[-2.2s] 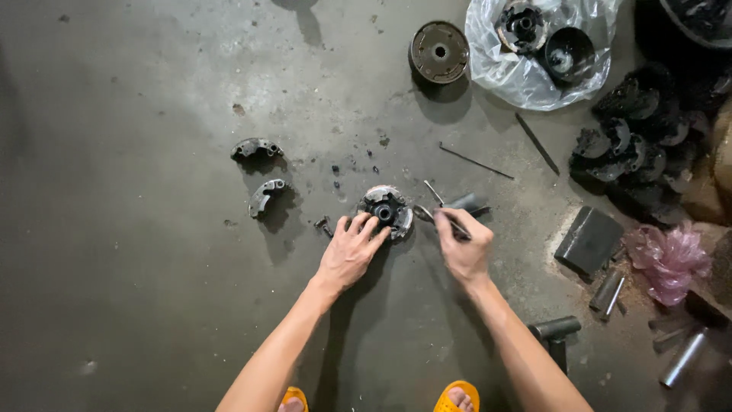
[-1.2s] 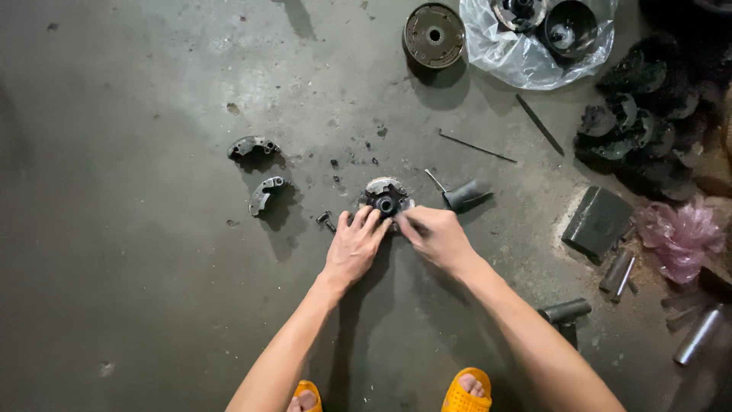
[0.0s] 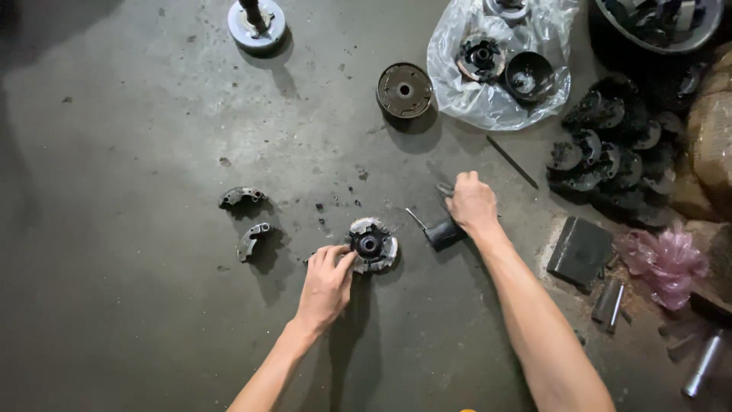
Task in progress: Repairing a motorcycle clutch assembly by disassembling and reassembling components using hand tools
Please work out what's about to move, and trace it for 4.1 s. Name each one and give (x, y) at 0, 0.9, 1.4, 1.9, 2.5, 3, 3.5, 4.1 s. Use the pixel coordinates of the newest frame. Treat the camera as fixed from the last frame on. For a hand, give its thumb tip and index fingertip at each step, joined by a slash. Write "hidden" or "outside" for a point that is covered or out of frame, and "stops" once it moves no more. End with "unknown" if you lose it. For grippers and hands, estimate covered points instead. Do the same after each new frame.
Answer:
round clutch shoe assembly: (369, 245) (359, 254) (359, 251) (359, 251) (358, 247) (355, 247) (360, 257) (360, 257)
black-handled pliers: (448, 192) (414, 260) (423, 270) (396, 265) (417, 245) (398, 258) (404, 229) (407, 305)
thin metal hook rod: (444, 180) (407, 261) hidden hidden hidden hidden hidden (414, 266)
left hand: (352, 269)/(358, 254) (362, 271)/(362, 265) (356, 259)/(357, 243) (365, 265)/(364, 259) (355, 267)/(357, 259) (358, 261)/(356, 259) (340, 271)/(326, 257) (313, 258)/(312, 247)
right hand: (450, 198)/(463, 185) (397, 264)/(396, 258) (419, 277)/(422, 278) (375, 274)/(375, 259) (404, 242)/(399, 261) (390, 246)/(387, 259) (392, 232)/(389, 234) (395, 292)/(391, 293)

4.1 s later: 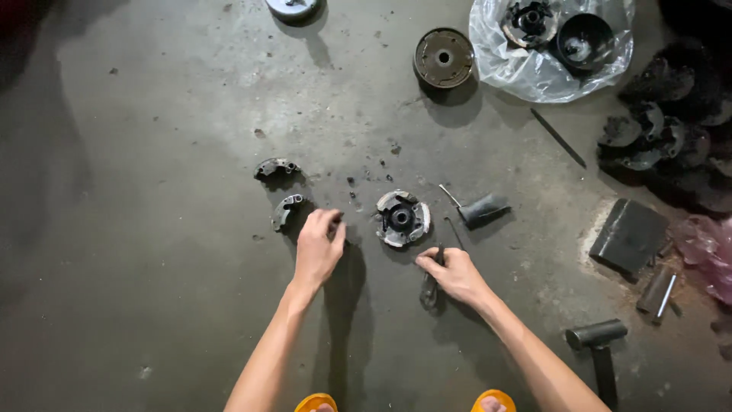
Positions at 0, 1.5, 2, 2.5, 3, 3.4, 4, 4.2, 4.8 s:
black-handled pliers: (433, 278) (414, 262) (428, 259) (445, 228) (437, 226) (438, 203) (439, 261) (434, 260) (420, 259)
small clutch spring: (337, 221) (403, 246) (406, 256) (395, 228) (403, 227) hidden hidden hidden hidden
small clutch spring: (341, 237) (341, 237) (341, 237) (341, 237) (341, 237) (343, 236) (346, 234) (346, 233) (407, 243)
left hand: (344, 225)/(344, 214) (398, 257)/(401, 253) (397, 261)/(400, 255) (388, 231)/(386, 229) (390, 233)/(387, 233) (372, 236)/(360, 223) (350, 220)/(358, 203) (341, 243)/(349, 234) (396, 254)/(395, 244)
right hand: (423, 264)/(418, 266) (403, 249)/(403, 248) (413, 264)/(412, 262) (435, 215)/(428, 220) (423, 211)/(418, 218) (424, 196)/(420, 193) (428, 248)/(421, 243) (423, 250)/(417, 244) (408, 251)/(405, 244)

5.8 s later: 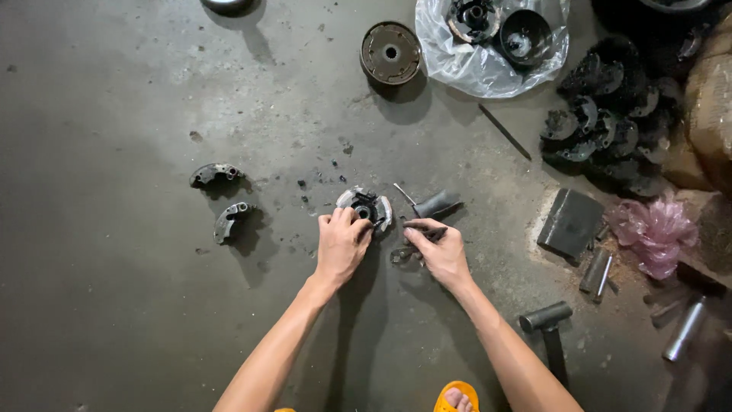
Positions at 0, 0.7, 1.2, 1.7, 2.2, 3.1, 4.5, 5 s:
round clutch shoe assembly: (363, 213) (361, 213) (371, 211) (373, 217) (364, 241) (353, 245) (354, 256) (354, 281)
black-handled pliers: (420, 240) (397, 223) (398, 223) (471, 266) stops
thin metal hook rod: (420, 236) (420, 236) (420, 236) (420, 236) (420, 236) (347, 241) (337, 266) hidden
left hand: (373, 230)/(369, 228) (371, 230)/(369, 233) (372, 231)/(371, 226) (373, 253)/(365, 191) (369, 272)/(365, 213) (367, 253)/(357, 216) (364, 249)/(357, 234) (362, 242)/(357, 234)
right hand: (408, 235)/(407, 228) (387, 212)/(385, 219) (383, 216)/(386, 221) (440, 257)/(453, 251) (456, 257)/(444, 245) (395, 242)/(401, 245) (384, 259)/(383, 259) (358, 238)/(362, 242)

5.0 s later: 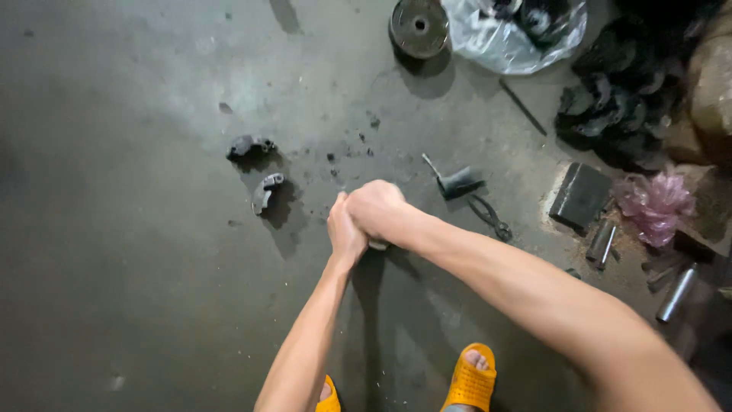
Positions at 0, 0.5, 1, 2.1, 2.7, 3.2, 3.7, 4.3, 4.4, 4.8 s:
round clutch shoe assembly: (377, 240) (378, 233) (397, 218) (393, 211) (392, 211) (391, 209) (388, 221) (389, 220) (389, 218) (398, 223)
thin metal hook rod: hidden hidden hidden (392, 219) (388, 220) (389, 214) (409, 216) (434, 217) (434, 217) (419, 225)
left hand: (366, 217)/(360, 209) (370, 270)/(377, 210) (387, 245)/(368, 219) (380, 222)/(370, 195) (377, 220)/(371, 198) (375, 214)/(370, 198) (376, 197)/(366, 188) (394, 239)/(382, 199) (400, 243)/(373, 207) (385, 248)/(369, 224)
right hand: (363, 212)/(367, 215) (428, 202)/(433, 208) (419, 218)/(424, 218) (398, 233)/(397, 233) (395, 234)/(391, 236) (399, 223)/(394, 227) (379, 192)/(383, 199) (441, 224)/(440, 226) (437, 224)/(436, 225) (417, 222)/(423, 224)

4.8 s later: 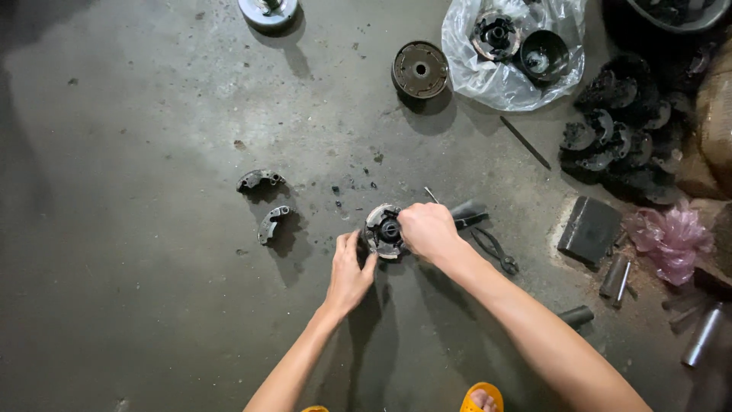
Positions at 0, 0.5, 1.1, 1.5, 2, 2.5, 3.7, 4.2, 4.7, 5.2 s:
round clutch shoe assembly: (389, 231) (389, 230) (388, 226) (386, 226) (385, 232) (384, 228) (385, 227) (375, 220) (394, 230) (380, 230)
black-handled pliers: (494, 251) (494, 251) (494, 251) (494, 251) (494, 251) (494, 251) (494, 251) (494, 251) (494, 251) (515, 271)
thin metal hook rod: (403, 233) (387, 241) (383, 240) (384, 239) (378, 244) (377, 239) (376, 237) (398, 256) (422, 277) (449, 301)
left hand: (375, 256)/(360, 232) (374, 239)/(366, 212) (369, 235)/(364, 211) (369, 235)/(364, 217) (363, 235)/(364, 217) (365, 234)/(362, 218) (369, 234)/(365, 213) (364, 231)/(357, 214) (366, 228)/(358, 221) (362, 240)/(351, 216)
right hand: (408, 230)/(415, 232) (399, 251)/(399, 251) (393, 250)/(389, 251) (396, 245)/(392, 247) (384, 254)/(380, 256) (384, 249)/(382, 254) (383, 247)/(378, 248) (371, 235)/(378, 233) (368, 232)/(369, 239) (500, 288)/(516, 270)

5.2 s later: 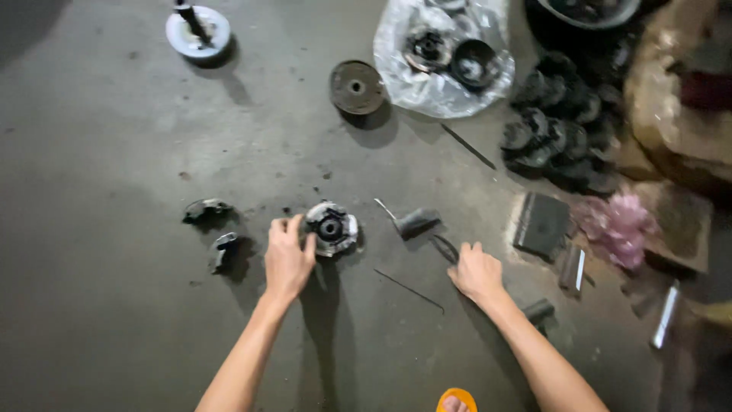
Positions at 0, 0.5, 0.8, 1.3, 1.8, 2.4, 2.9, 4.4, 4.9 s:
round clutch shoe assembly: (331, 229) (333, 238) (331, 234) (329, 225) (330, 233) (334, 228) (328, 222) (298, 266) (299, 271)
black-handled pliers: (450, 252) (369, 242) (360, 230) (341, 220) (339, 206) (354, 221) (350, 202) (346, 207) (346, 207)
dark-handled screwdriver: (399, 223) (399, 223) (399, 223) (399, 223) (399, 223) (399, 223) hidden (335, 285) (330, 277)
left hand: (314, 240)/(301, 218) (337, 259)/(329, 206) (348, 257)/(317, 211) (348, 246)/(315, 208) (321, 254)/(327, 207) (350, 252)/(319, 207) (343, 247)/(312, 204) (321, 298)/(296, 229) (318, 306)/(300, 234)
right hand: (453, 275)/(466, 257) (380, 238)/(374, 240) (375, 218)/(366, 229) (348, 213)/(347, 219) (348, 194)/(341, 203) (354, 202)/(347, 214) (357, 192)/(347, 201) (342, 275)/(334, 276) (335, 279)/(333, 276)

